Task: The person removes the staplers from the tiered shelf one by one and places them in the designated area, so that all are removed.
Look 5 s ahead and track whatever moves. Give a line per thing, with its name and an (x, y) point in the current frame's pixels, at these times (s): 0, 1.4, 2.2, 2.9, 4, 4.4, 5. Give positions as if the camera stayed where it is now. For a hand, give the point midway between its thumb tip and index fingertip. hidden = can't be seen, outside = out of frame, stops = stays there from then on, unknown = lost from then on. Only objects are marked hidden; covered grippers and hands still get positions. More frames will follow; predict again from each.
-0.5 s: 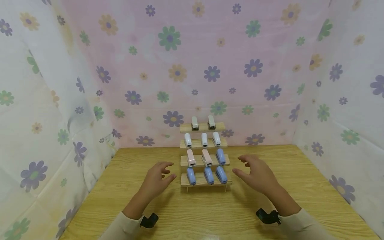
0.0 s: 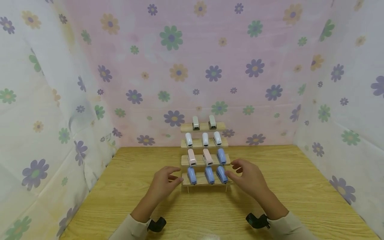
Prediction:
left hand: (185, 175) (189, 182) (190, 183) unknown
right hand: (231, 169) (224, 176) (226, 175) (223, 134) (214, 126) (214, 127) (221, 124)

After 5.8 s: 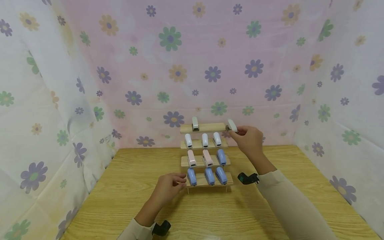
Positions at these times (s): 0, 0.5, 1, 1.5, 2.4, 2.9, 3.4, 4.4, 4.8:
pale green mini stapler: (232, 126) (239, 133) (242, 144) (242, 152) (242, 164) stops
right hand: (235, 131) (243, 137) (247, 148) (246, 157) (247, 168) (245, 171) (245, 172) (246, 169) (247, 169)

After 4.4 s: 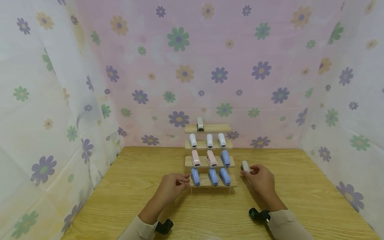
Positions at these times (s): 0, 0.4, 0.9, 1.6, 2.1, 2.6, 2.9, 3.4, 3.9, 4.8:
right hand: (250, 172) (251, 171) (253, 163) (238, 141) (224, 134) (213, 128) (210, 127) (206, 127) (202, 128) (206, 128)

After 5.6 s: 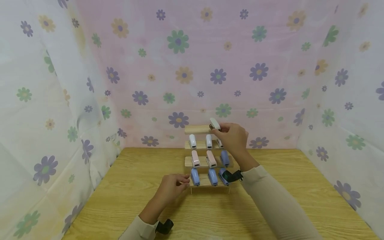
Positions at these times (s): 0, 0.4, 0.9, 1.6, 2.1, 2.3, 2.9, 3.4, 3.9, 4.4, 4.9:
pale green mini stapler: (214, 124) (219, 125) (228, 130) (241, 142) (249, 150) (251, 152) (255, 159) (255, 164) (255, 166) stops
right hand: (218, 127) (223, 129) (232, 134) (247, 146) (254, 154) (257, 156) (260, 163) (260, 167) (259, 170) (259, 173) (259, 175)

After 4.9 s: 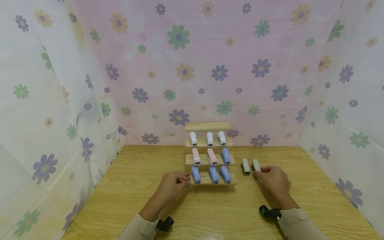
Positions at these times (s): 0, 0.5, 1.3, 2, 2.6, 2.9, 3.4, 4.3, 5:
right hand: (260, 173) (261, 173) (260, 166) (255, 158) (245, 143) (239, 138) (227, 138) (225, 140) (231, 142)

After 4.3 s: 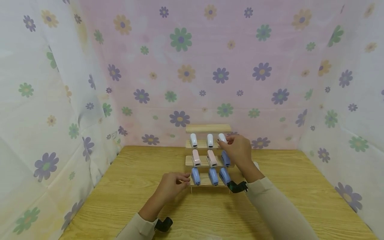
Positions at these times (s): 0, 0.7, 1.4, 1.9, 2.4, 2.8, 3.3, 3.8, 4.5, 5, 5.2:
white mini stapler: (222, 139) (228, 141) (241, 148) (249, 154) (257, 158) (263, 160) (266, 164) (268, 168) stops
right hand: (225, 142) (232, 144) (247, 151) (254, 156) (262, 160) (268, 162) (271, 168) (272, 172) (272, 175) stops

